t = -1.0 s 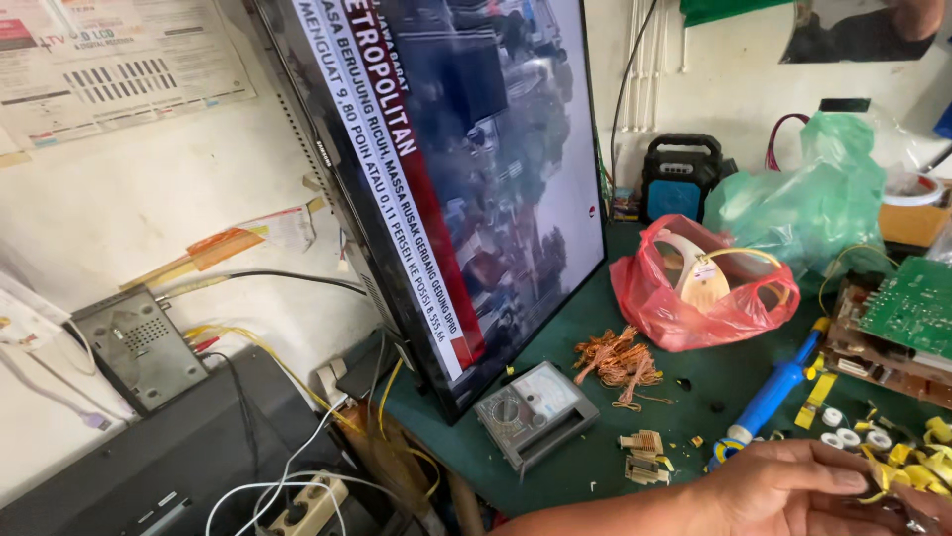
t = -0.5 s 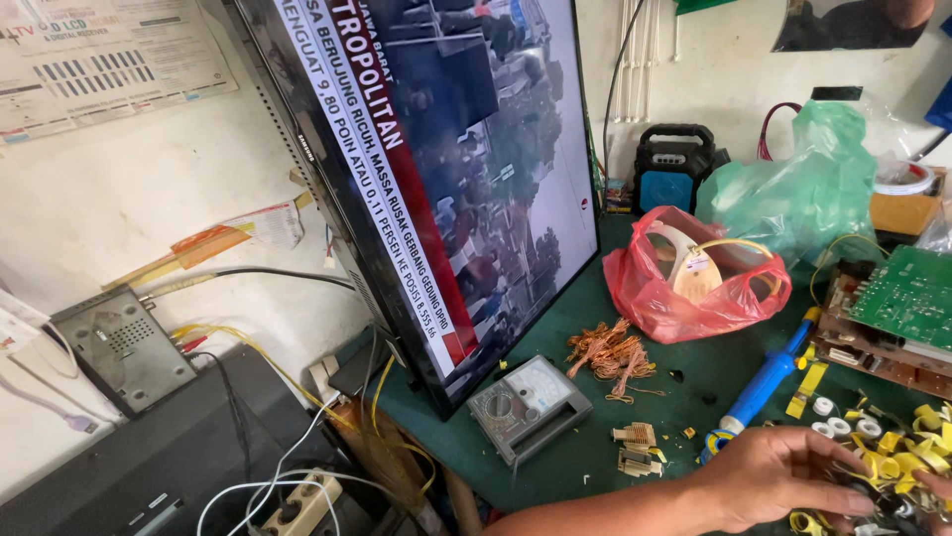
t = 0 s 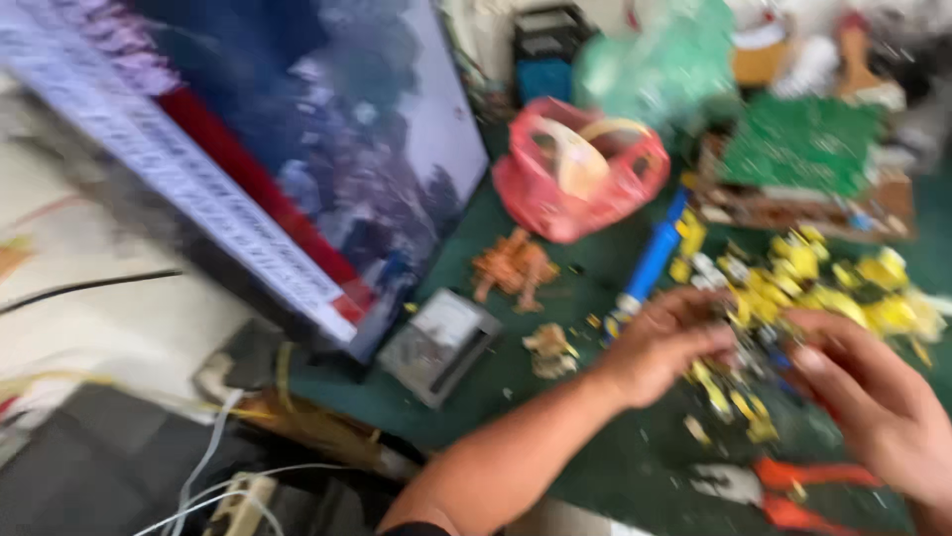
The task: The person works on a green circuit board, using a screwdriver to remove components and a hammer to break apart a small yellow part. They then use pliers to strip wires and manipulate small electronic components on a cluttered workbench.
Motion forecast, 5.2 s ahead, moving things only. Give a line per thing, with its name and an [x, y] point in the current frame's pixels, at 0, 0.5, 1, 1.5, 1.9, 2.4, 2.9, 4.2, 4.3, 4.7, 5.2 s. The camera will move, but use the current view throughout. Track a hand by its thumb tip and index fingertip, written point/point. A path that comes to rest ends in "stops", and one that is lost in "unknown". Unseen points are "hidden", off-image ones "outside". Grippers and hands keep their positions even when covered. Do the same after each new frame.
small black transformer: [732, 328] [773, 360] [773, 357] [755, 326] [776, 353] [771, 352] [752, 349] [741, 329] [745, 339] stops
red utility knife: hidden [858, 379] [893, 412] [892, 412] [898, 394] [897, 396] [880, 398] outside outside [944, 387] [944, 387]
blue-handled wire cutters: [782, 365] [782, 365] [782, 365] [782, 365] [782, 365] [782, 365] [782, 365] [782, 365] [782, 365] [804, 383] [853, 354]
strip of yellow tape: [764, 331] [790, 344] [822, 333] [883, 313] hidden hidden hidden hidden hidden hidden hidden
left hand: [731, 345]/[736, 314] [764, 380]/[777, 330] [771, 377]/[788, 344] [738, 334]/[769, 314] [763, 360]/[783, 344] [750, 338]/[759, 322] [745, 350]/[755, 329] [746, 345]/[746, 326] [745, 346]/[752, 329] [747, 357]/[746, 363] [750, 346]/[745, 328]
right hand: [809, 366]/[795, 326] [843, 376]/[823, 327] [878, 349]/[866, 305] [875, 357]/[877, 296] [798, 369]/[802, 356] [816, 385]/[817, 382] [822, 377]/[809, 341] [884, 367]/[885, 333] [872, 372]/[869, 328] [808, 406]/[818, 389] [883, 346]/[869, 373]

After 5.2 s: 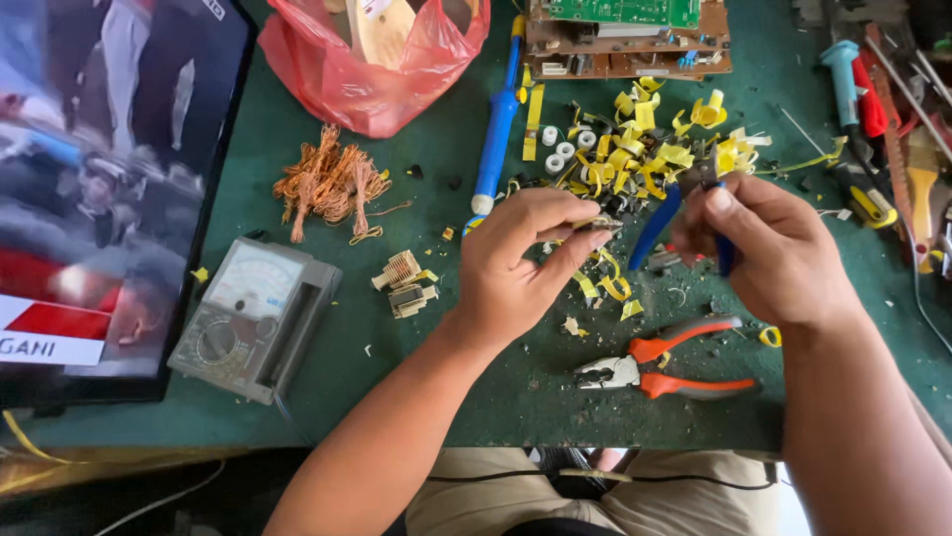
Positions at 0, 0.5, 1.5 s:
blue-handled wire cutters: [687, 213] [673, 234] [671, 278]
right hand: [712, 198]/[700, 227] [646, 243]/[662, 199] [648, 259]/[640, 282]

